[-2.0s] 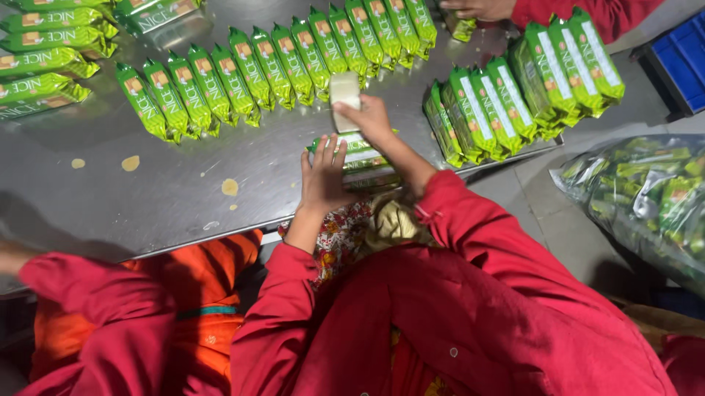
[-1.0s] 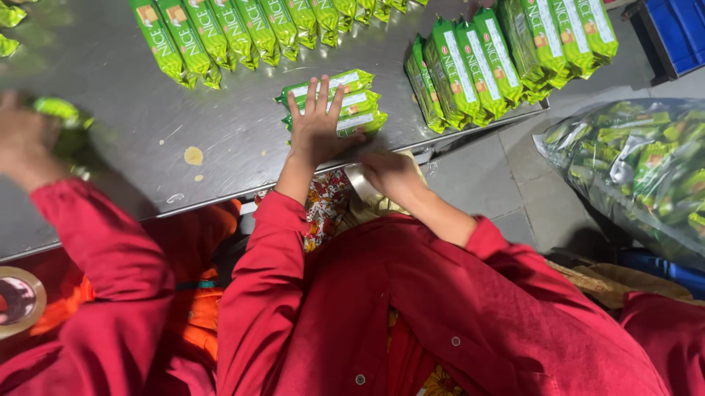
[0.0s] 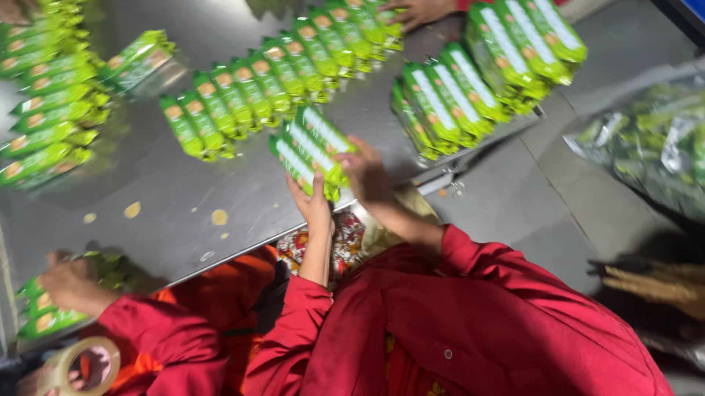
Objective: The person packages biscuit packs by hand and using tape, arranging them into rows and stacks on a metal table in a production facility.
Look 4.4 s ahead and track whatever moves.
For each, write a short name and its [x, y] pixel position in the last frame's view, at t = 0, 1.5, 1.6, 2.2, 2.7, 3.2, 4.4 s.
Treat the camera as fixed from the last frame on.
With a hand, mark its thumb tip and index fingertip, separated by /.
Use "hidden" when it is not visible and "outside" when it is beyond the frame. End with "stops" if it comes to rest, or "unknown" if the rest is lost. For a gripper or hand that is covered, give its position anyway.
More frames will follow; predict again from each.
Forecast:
bundle of green biscuit packs: [312, 152] [433, 68] stops
bundle of green biscuit packs: [308, 64] [265, 67] [267, 70] [310, 149] [320, 149] [324, 146] [312, 142]
left hand: [321, 173]/[290, 162] [288, 226]/[258, 185] [289, 224]/[260, 184] [350, 186]/[335, 174] [318, 198]/[276, 149] [333, 182]/[279, 135] [353, 206]/[362, 201]
right hand: [346, 161]/[342, 154] [260, 77]/[250, 62] [264, 83]/[254, 68] [314, 119]/[309, 108] [346, 107]/[336, 97] [344, 121]/[336, 113] [366, 235]/[373, 221]

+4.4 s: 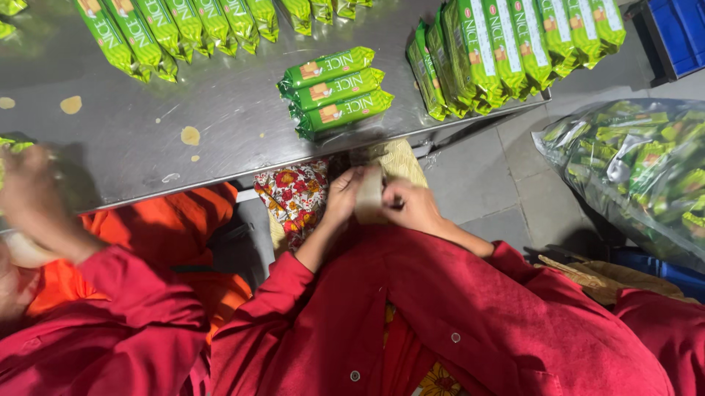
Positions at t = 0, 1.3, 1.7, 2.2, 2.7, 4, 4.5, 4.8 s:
clear tape roll: [369, 194] [365, 171] [369, 139] [322, 45] [359, 128] hidden [355, 174] [355, 174]
bundle of green biscuit packs: [500, 44] [500, 44] [500, 44] [500, 44] [500, 44] [500, 44] [489, 41] [372, 41]
bundle of green biscuit packs: [335, 91] [348, 101] [335, 119] [341, 108] [347, 94] [347, 80] [289, 96] [216, 127]
stack of green biscuit bundles: [515, 49] [515, 49] [515, 49] [515, 49] [515, 49] [515, 49] [511, 42] [410, 48]
left hand: [363, 173]/[373, 170] [351, 86]/[328, 77] [280, 92]/[307, 103] [375, 181]/[368, 143] [342, 139]/[315, 76] [351, 125]/[314, 61] [302, 148]/[241, 87] [249, 202]/[155, 124]
right hand: [376, 206]/[386, 193] [379, 138]/[379, 132] [376, 136]/[364, 127] [314, 52]/[320, 45] [363, 136]/[358, 127] [684, 21]/[667, 27] [574, 37]/[548, 39] [475, 46]/[456, 59]

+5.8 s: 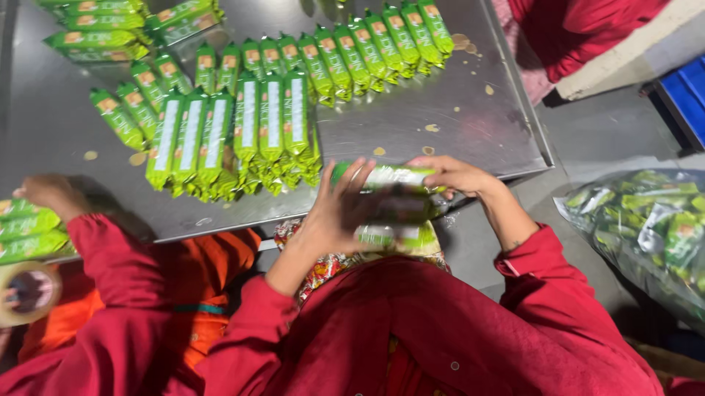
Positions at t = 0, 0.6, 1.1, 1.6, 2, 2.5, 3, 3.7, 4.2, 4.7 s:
bundle of green biscuit packs: [189, 137] [189, 137] [245, 158] [159, 152] [155, 146] stops
bundle of green biscuit packs: [388, 207] [498, 119] [506, 106] stops
stack of green biscuit bundles: [233, 137] [233, 137] [289, 147] [203, 155] [199, 149] stops
bundle of green biscuit packs: [334, 63] [334, 63] [334, 63] [334, 63] [337, 49] [352, 86] [372, 136] [364, 143] [357, 136] [357, 136]
left hand: [377, 236]/[384, 185] [133, 149]/[122, 140] [10, 158]/[29, 152] [106, 205]/[99, 197] [345, 171]/[336, 160] [339, 173]/[332, 161] [384, 169]/[380, 166] [365, 180]/[326, 129] [354, 180]/[331, 153] [367, 203]/[357, 192]
right hand: [427, 178]/[409, 165] [491, 115]/[495, 112] [336, 119]/[326, 118] [288, 126]/[278, 132] [343, 77]/[337, 65] [343, 111]/[336, 95] [367, 118]/[363, 110] [396, 112]/[390, 106] [421, 130]/[413, 119] [373, 211]/[377, 215]

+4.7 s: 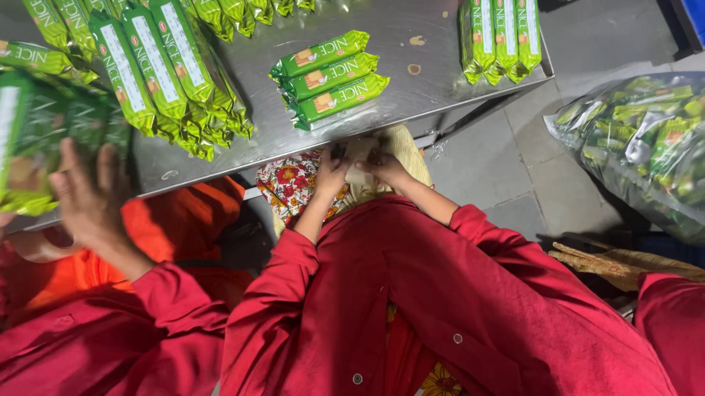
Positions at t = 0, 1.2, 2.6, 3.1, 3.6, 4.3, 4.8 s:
clear tape roll: [360, 160] [369, 156] [312, 22] [366, 150] hidden hidden hidden
bundle of green biscuit packs: [329, 79] [343, 104] [339, 93] [347, 84] [336, 83] [342, 75] [533, 4]
left hand: [350, 156]/[339, 143] [368, 179]/[352, 152] [363, 153]/[340, 97] [344, 131]/[318, 63] [356, 121]/[329, 60] [312, 107]/[268, 66] [505, 66]/[485, 5]
right hand: [358, 166]/[363, 169] [323, 57]/[323, 58] [302, 27]/[307, 23] [364, 158]/[362, 152] [379, 161]/[375, 156] [371, 59]/[365, 46] [556, 42]/[559, 27]

